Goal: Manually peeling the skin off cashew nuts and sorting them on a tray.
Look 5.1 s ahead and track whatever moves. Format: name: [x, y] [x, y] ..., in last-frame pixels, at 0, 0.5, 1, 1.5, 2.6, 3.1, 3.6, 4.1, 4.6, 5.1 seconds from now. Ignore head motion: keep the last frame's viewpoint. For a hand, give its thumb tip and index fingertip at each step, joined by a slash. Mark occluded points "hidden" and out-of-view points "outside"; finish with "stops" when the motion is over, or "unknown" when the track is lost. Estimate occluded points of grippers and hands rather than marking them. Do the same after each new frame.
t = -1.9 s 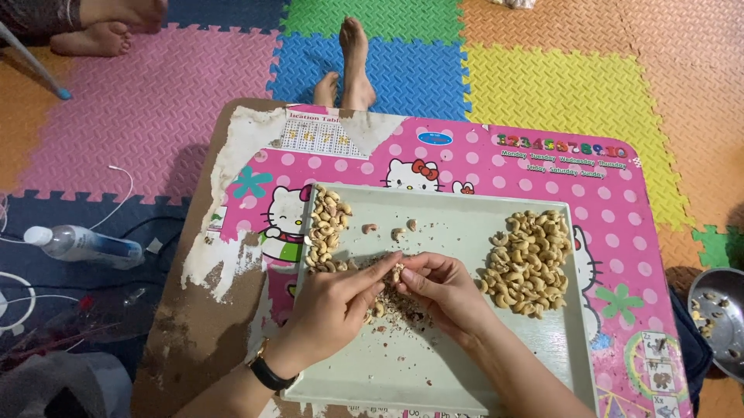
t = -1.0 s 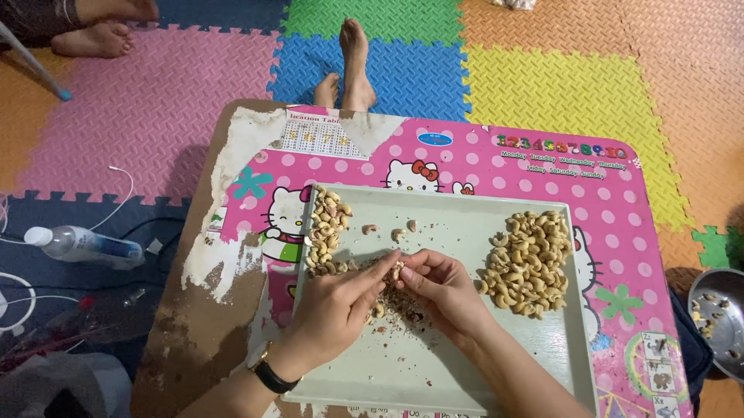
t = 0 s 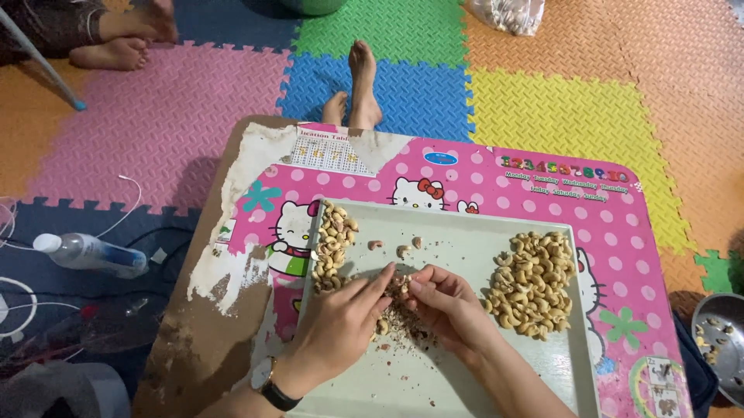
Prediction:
left hand: [383, 300]/[393, 261] [378, 300]/[402, 261] [378, 295]/[400, 260] [374, 302]/[402, 267] [369, 300]/[405, 273] [373, 294]/[402, 271] [374, 297]/[404, 268] [378, 298]/[403, 265] [380, 301]/[396, 273] [380, 296]/[398, 259]
right hand: [415, 286]/[415, 285] [414, 292]/[402, 277] [412, 298]/[405, 280] [410, 299]/[409, 282] [409, 300]/[410, 288] [413, 294]/[410, 284] [410, 298]/[410, 285] [415, 288]/[407, 279] [413, 292]/[407, 275] [416, 286]/[406, 273]

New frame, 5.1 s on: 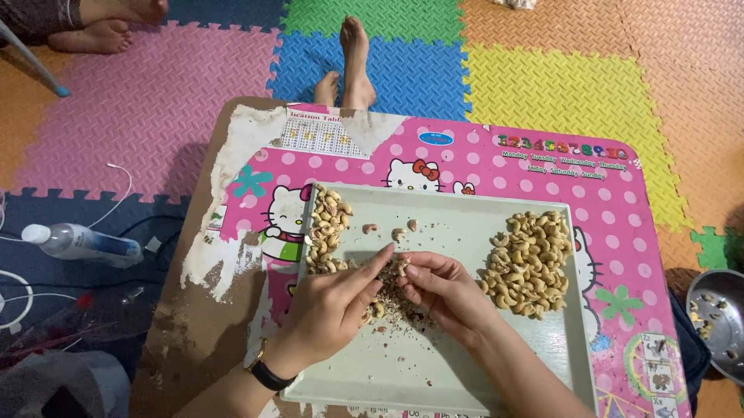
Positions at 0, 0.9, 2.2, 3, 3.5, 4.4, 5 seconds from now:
small dark peeling knife: [382, 276] [362, 280] hidden hidden hidden hidden [365, 279]
left hand: [374, 283]/[392, 244] [363, 284]/[398, 251] [372, 287]/[408, 248] [383, 282]/[404, 245] [377, 287]/[409, 248] [380, 292]/[411, 254] [364, 282]/[406, 255]

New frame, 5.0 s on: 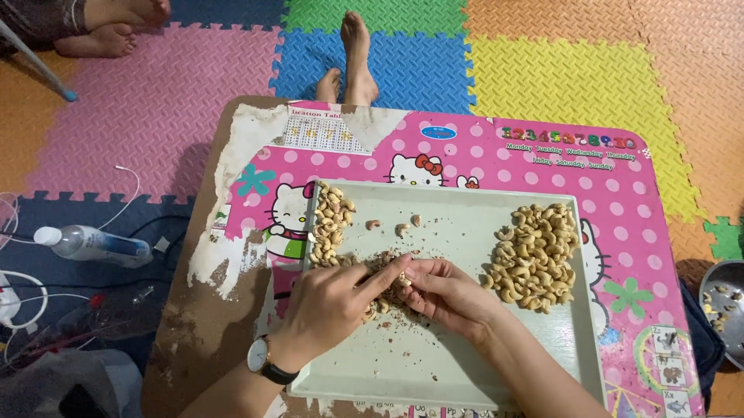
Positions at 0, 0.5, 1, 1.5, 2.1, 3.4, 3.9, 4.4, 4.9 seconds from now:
small dark peeling knife: [365, 279] [375, 278] [387, 276] [388, 278] [389, 279] hidden [363, 275] [377, 278] [347, 264]
cashew nut: [405, 279] [404, 274] [400, 262] [401, 264] [400, 267] [401, 268] [397, 266] [398, 266] hidden
left hand: [364, 282]/[406, 254] [380, 282]/[405, 243] [381, 287]/[403, 247] [377, 281]/[400, 240] [374, 286]/[400, 243] [374, 285]/[404, 244] [363, 275]/[396, 241] [371, 284]/[390, 243] [353, 267]/[343, 278]
right hand: [411, 275]/[402, 271] [413, 272]/[406, 265] [417, 266]/[408, 253] [410, 276]/[400, 257] [408, 284]/[404, 262] [407, 282]/[400, 265] [409, 269]/[401, 269] [408, 273]/[399, 259] [467, 286]/[463, 277]

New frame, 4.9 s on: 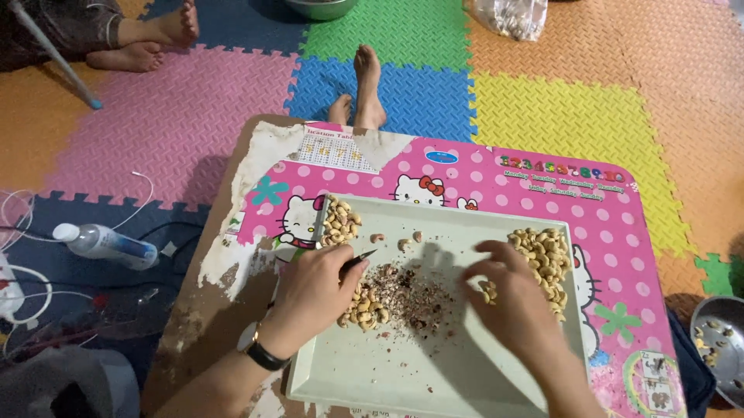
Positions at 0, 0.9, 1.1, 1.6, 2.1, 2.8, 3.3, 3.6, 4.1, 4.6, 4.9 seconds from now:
small dark peeling knife: [356, 260] [391, 314] [373, 304] [380, 283] hidden hidden hidden hidden hidden hidden hidden
left hand: [361, 263]/[351, 273] [397, 317]/[401, 301] [386, 304]/[390, 263] [378, 294]/[394, 260] [379, 292]/[404, 259] [377, 289]/[402, 264] [379, 294]/[405, 267] [371, 295]/[404, 268] [378, 294]/[404, 263] [379, 298]/[406, 268] [380, 302]/[410, 275]
right hand: [465, 287]/[463, 279] [410, 306]/[399, 298] [421, 291]/[411, 280] [419, 284]/[413, 263] [416, 287]/[411, 270] [417, 287]/[411, 275] [418, 289]/[410, 275] [418, 290]/[413, 277] [417, 289]/[411, 276] [424, 279]/[417, 267] [421, 282]/[417, 270]

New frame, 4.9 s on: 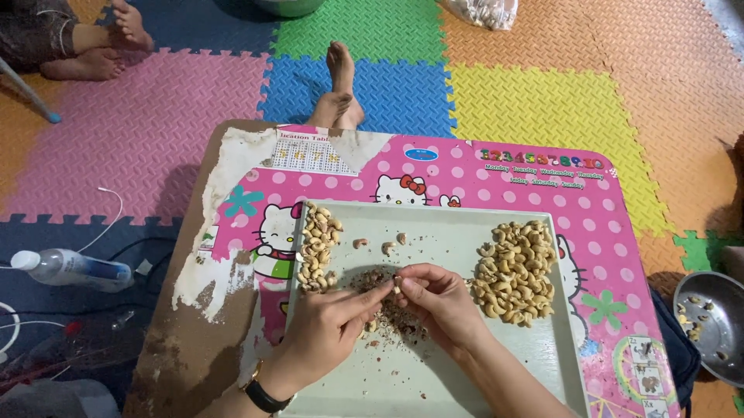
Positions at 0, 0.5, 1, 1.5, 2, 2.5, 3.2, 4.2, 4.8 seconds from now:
left hand: [364, 312]/[393, 282] [364, 308]/[392, 284] [363, 312]/[391, 278] [371, 309]/[392, 270] [362, 306]/[396, 277] [355, 302]/[392, 276] [354, 302]/[389, 274] [355, 301]/[391, 274] [366, 302]/[386, 267]

